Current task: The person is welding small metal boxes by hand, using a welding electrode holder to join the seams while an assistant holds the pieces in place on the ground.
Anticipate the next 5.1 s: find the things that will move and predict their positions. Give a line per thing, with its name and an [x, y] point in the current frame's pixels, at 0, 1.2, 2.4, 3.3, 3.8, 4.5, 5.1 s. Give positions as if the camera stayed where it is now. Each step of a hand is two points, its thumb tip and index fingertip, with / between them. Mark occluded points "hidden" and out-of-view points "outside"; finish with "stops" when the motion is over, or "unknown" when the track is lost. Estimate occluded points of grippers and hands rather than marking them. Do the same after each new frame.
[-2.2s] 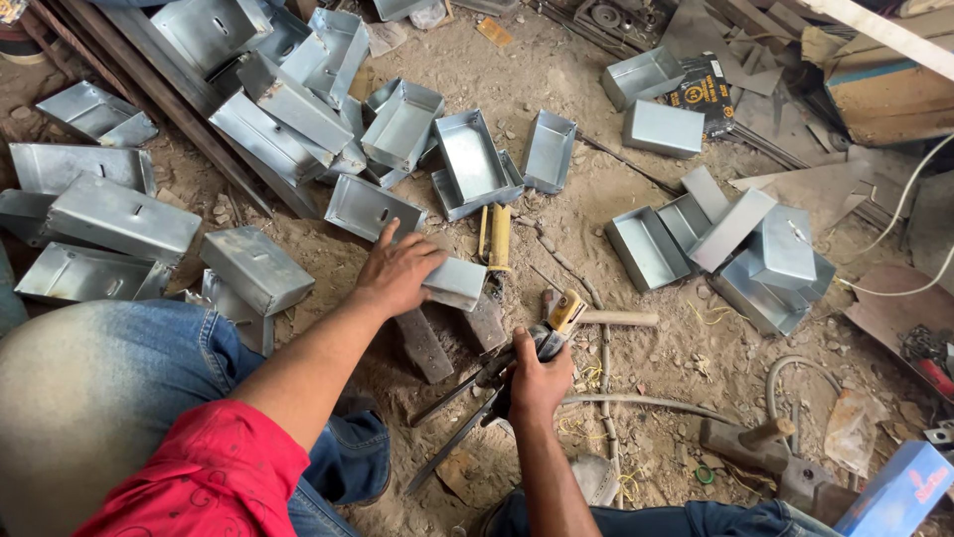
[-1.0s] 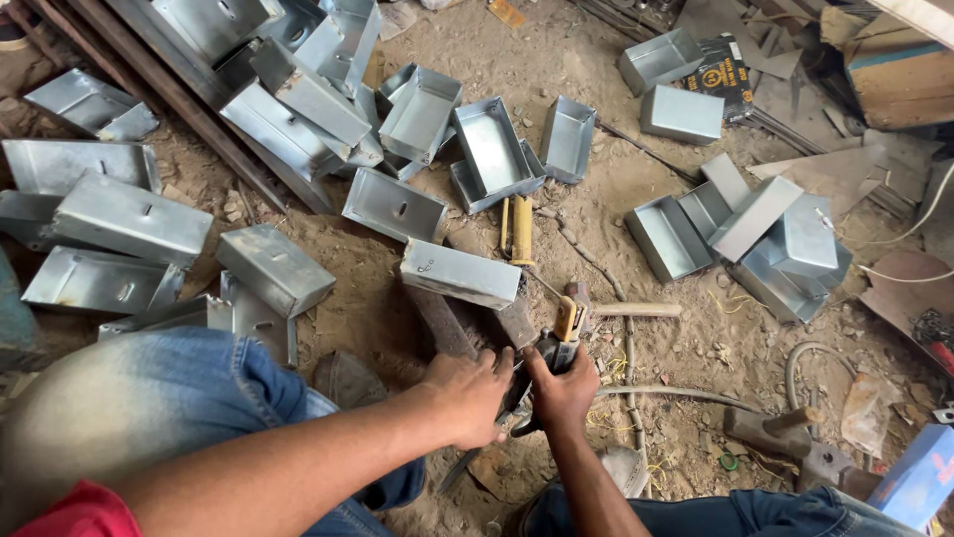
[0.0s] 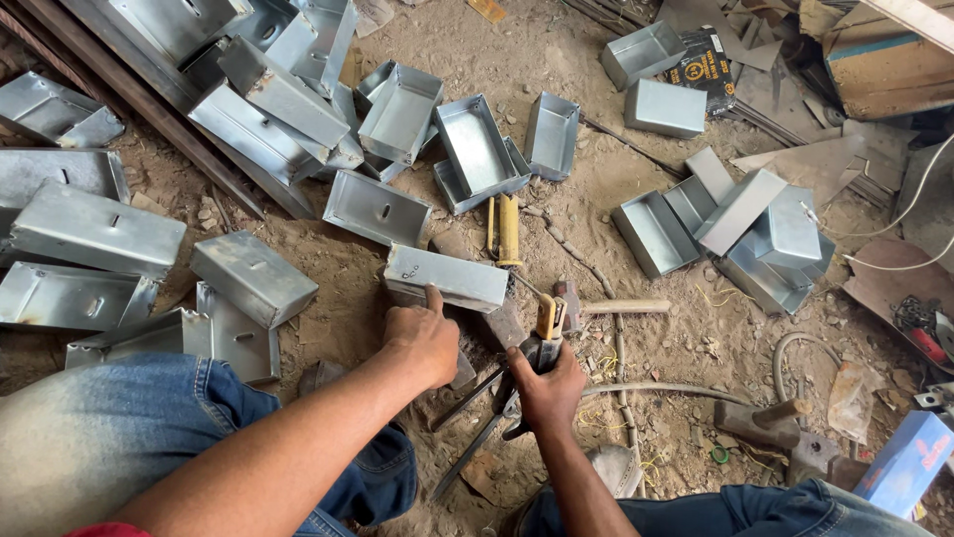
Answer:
left hand: [430, 358]/[420, 330] [429, 358]/[420, 328] [435, 357]/[429, 322] [440, 357]/[435, 330] [435, 355]/[429, 305] [437, 362]/[433, 330] [452, 356]/[445, 341]

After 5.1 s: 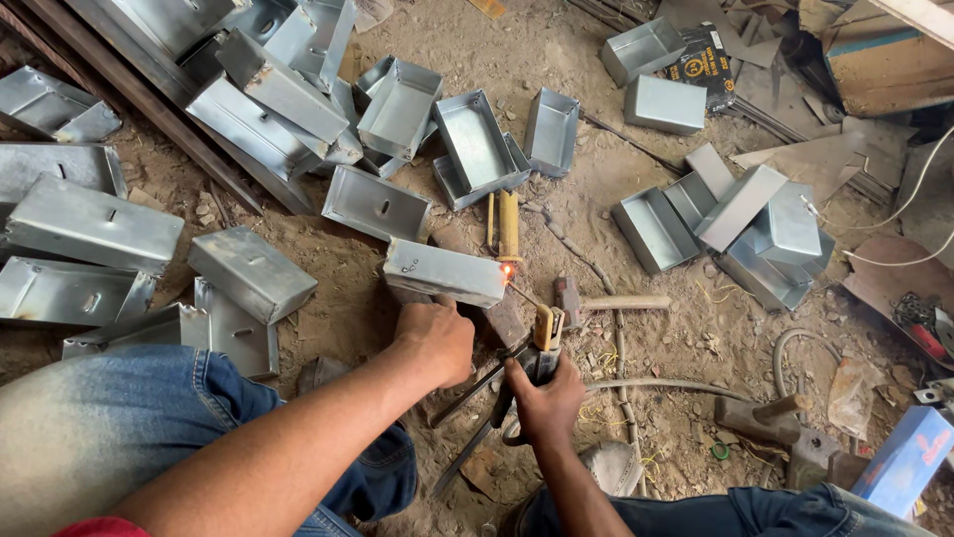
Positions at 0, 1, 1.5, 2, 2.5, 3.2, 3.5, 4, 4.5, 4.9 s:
right hand: [510, 362]/[530, 362] [512, 363]/[530, 367] [516, 365]/[533, 366] [512, 363]/[533, 365] [512, 364]/[528, 361] [515, 364]/[530, 370] [515, 368]/[527, 369] [532, 360]/[541, 361] [514, 367]/[528, 372] [513, 369]/[526, 372]

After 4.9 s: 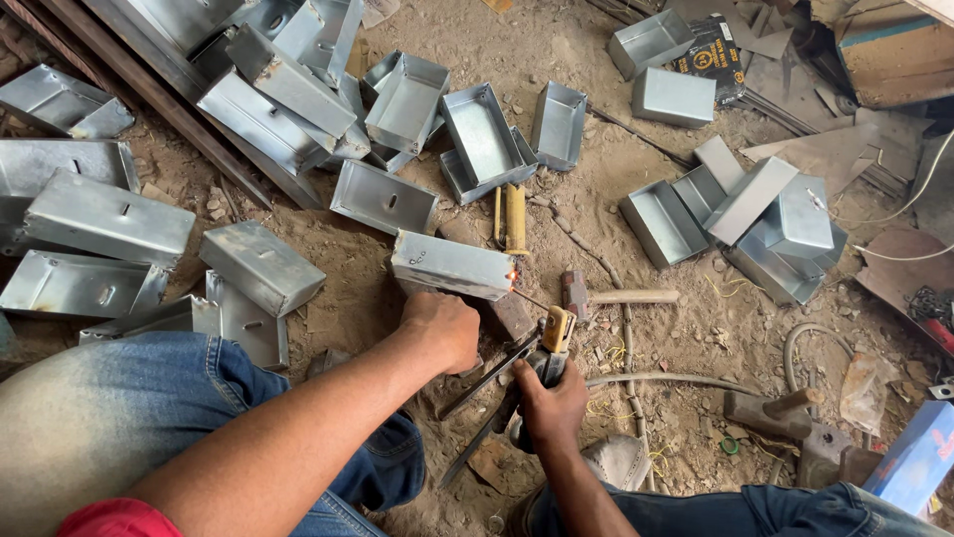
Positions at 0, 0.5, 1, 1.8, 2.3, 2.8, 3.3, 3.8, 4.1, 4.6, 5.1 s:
small galvanized metal box: [452, 267] [451, 268] [446, 266] [450, 268] [449, 268] [450, 268] [453, 274] [443, 278] [499, 240] [564, 255] [570, 255]
yellow and black electrode holder: [552, 359] [551, 360] [552, 363] [551, 361] [549, 360] [565, 356] [565, 356] [581, 356] [594, 365] stops
left hand: [457, 347]/[443, 341] [459, 352]/[446, 343] [457, 348]/[453, 343] [454, 350]/[447, 345] [463, 357]/[450, 343] [461, 349]/[448, 335] [435, 292]/[462, 243] [427, 285]/[442, 256] [481, 272]/[470, 208] [534, 295]/[518, 217] [540, 300]/[521, 221]
right hand: [518, 365]/[532, 368] [517, 365]/[529, 368] [520, 370]/[527, 375] [518, 365]/[531, 369] [516, 367]/[528, 376] [534, 355]/[545, 365] [532, 351]/[542, 360] [545, 350]/[556, 360] [573, 342]/[574, 358] [567, 343]/[567, 356] [565, 344]/[564, 356]

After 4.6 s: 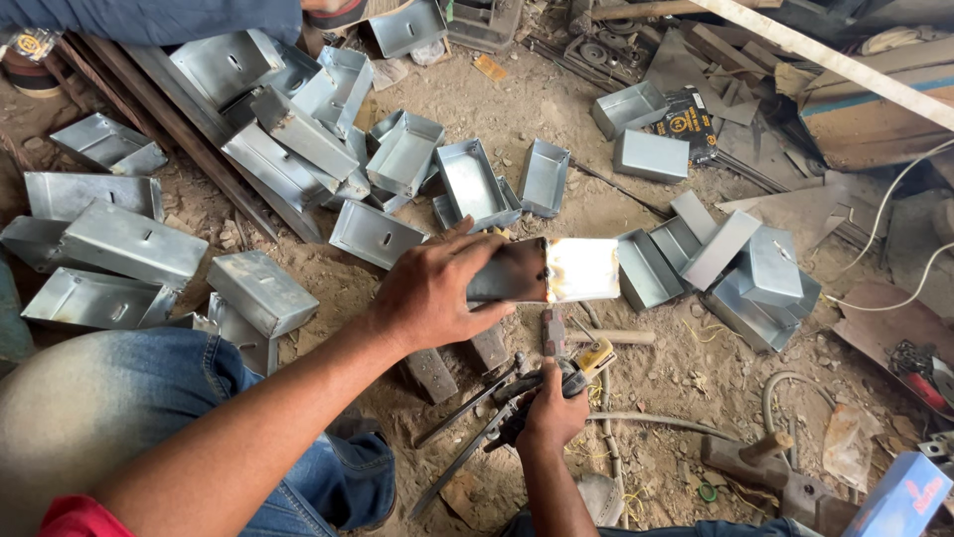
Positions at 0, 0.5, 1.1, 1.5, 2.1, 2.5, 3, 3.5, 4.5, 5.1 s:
small galvanized metal box: [534, 270] [537, 269] [457, 290] stops
yellow and black electrode holder: [571, 382] [569, 383] [550, 375] [534, 378] [535, 378] [532, 377] [528, 381] [539, 380] [544, 378] [546, 375]
left hand: [507, 305]/[495, 237] [511, 307]/[496, 240] [441, 317]/[433, 284] [445, 318]/[433, 284] [443, 320]/[436, 284] [446, 322]/[435, 286] [455, 316]/[437, 290] [447, 318]/[436, 285] stops
right hand: [549, 364]/[550, 377] [547, 364]/[546, 376] [516, 377]/[532, 383] [499, 382]/[515, 379] [498, 379]/[515, 380] [496, 385]/[514, 381] [496, 388]/[512, 375] [504, 380]/[521, 388] [509, 377]/[530, 374] [509, 377]/[525, 383]

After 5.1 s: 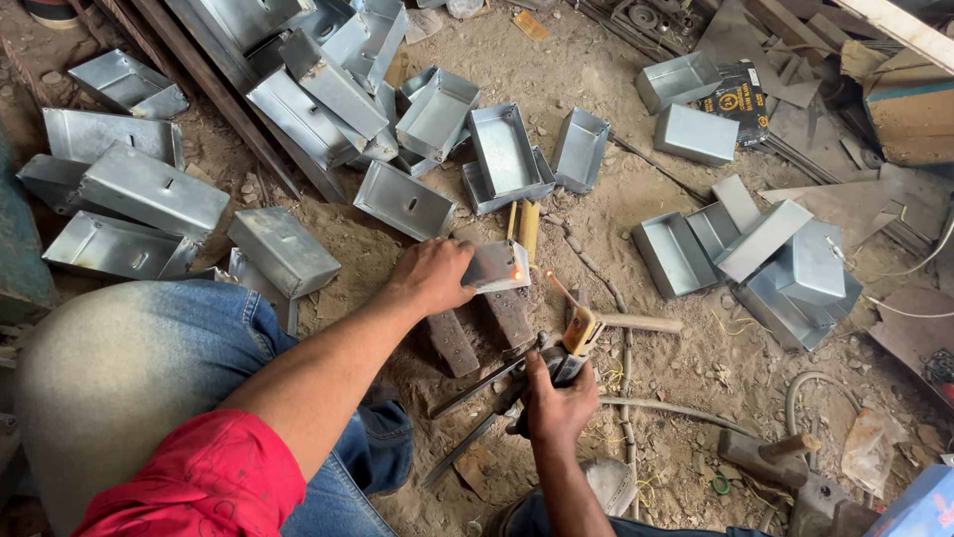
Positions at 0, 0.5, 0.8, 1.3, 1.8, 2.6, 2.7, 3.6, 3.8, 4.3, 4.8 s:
small galvanized metal box: [483, 267] [512, 247] [551, 232] [545, 232] [515, 199] [478, 288] [478, 287] [449, 272] [466, 287] stops
yellow and black electrode holder: [571, 359] [596, 371] [596, 366] [588, 366] [592, 367] [596, 373] [604, 370] [673, 313] [666, 325] [640, 331] [609, 303]
left hand: [467, 294]/[460, 260] [494, 274]/[485, 224] [530, 263]/[522, 203] [519, 248]/[521, 209] [473, 196]/[486, 189] [452, 303]/[455, 284] [451, 302]/[458, 287] [450, 290]/[464, 243] [477, 307]/[491, 254] [437, 407]/[452, 379] [433, 393]/[456, 353]
right hand: [533, 358]/[548, 365] [577, 346]/[577, 359] [572, 343]/[574, 359] [565, 341]/[566, 359] [570, 342]/[570, 360] [582, 345]/[584, 354] [582, 348]/[578, 361] [636, 334]/[658, 338] [623, 340]/[659, 338] [598, 344]/[638, 344] [574, 320]/[603, 314]

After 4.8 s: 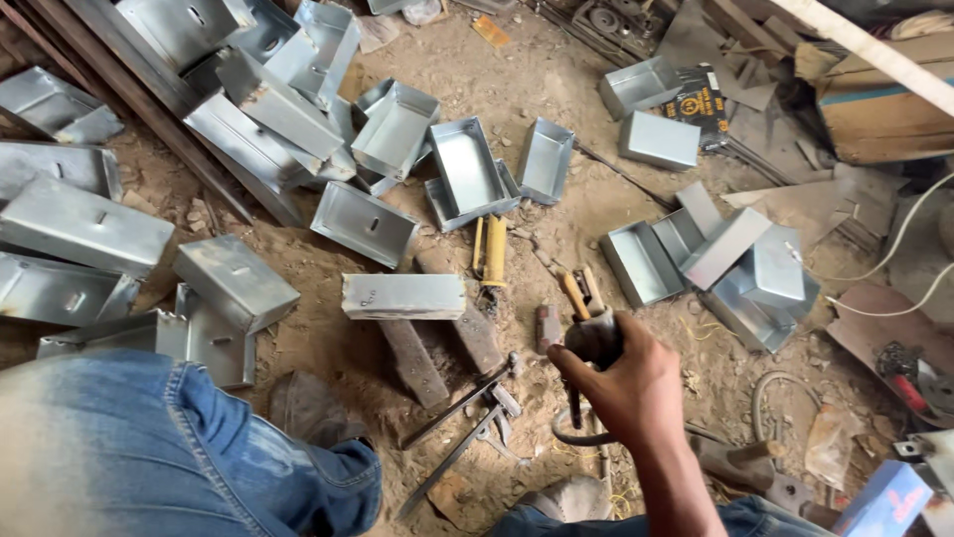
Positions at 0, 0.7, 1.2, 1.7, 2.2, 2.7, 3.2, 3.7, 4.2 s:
yellow and black electrode holder: [593, 336] [564, 370] [523, 345] [605, 405] [594, 409] [582, 424] [586, 436] [611, 469] [611, 469]
left hand: [414, 450]/[437, 400] [403, 350]/[427, 296] [483, 328]/[495, 292] [465, 347]/[484, 308] [454, 346]/[467, 297] [432, 350]/[452, 296] [428, 359]/[452, 304] [413, 300]/[438, 269] [389, 285]/[431, 268]
right hand: [559, 355]/[587, 346] [537, 398]/[570, 376] [528, 364]/[525, 353] [583, 429]/[613, 413] [595, 432]/[595, 413] [579, 446]/[591, 420] [600, 437]/[595, 422] [578, 425]/[568, 369] [570, 423]/[548, 363]

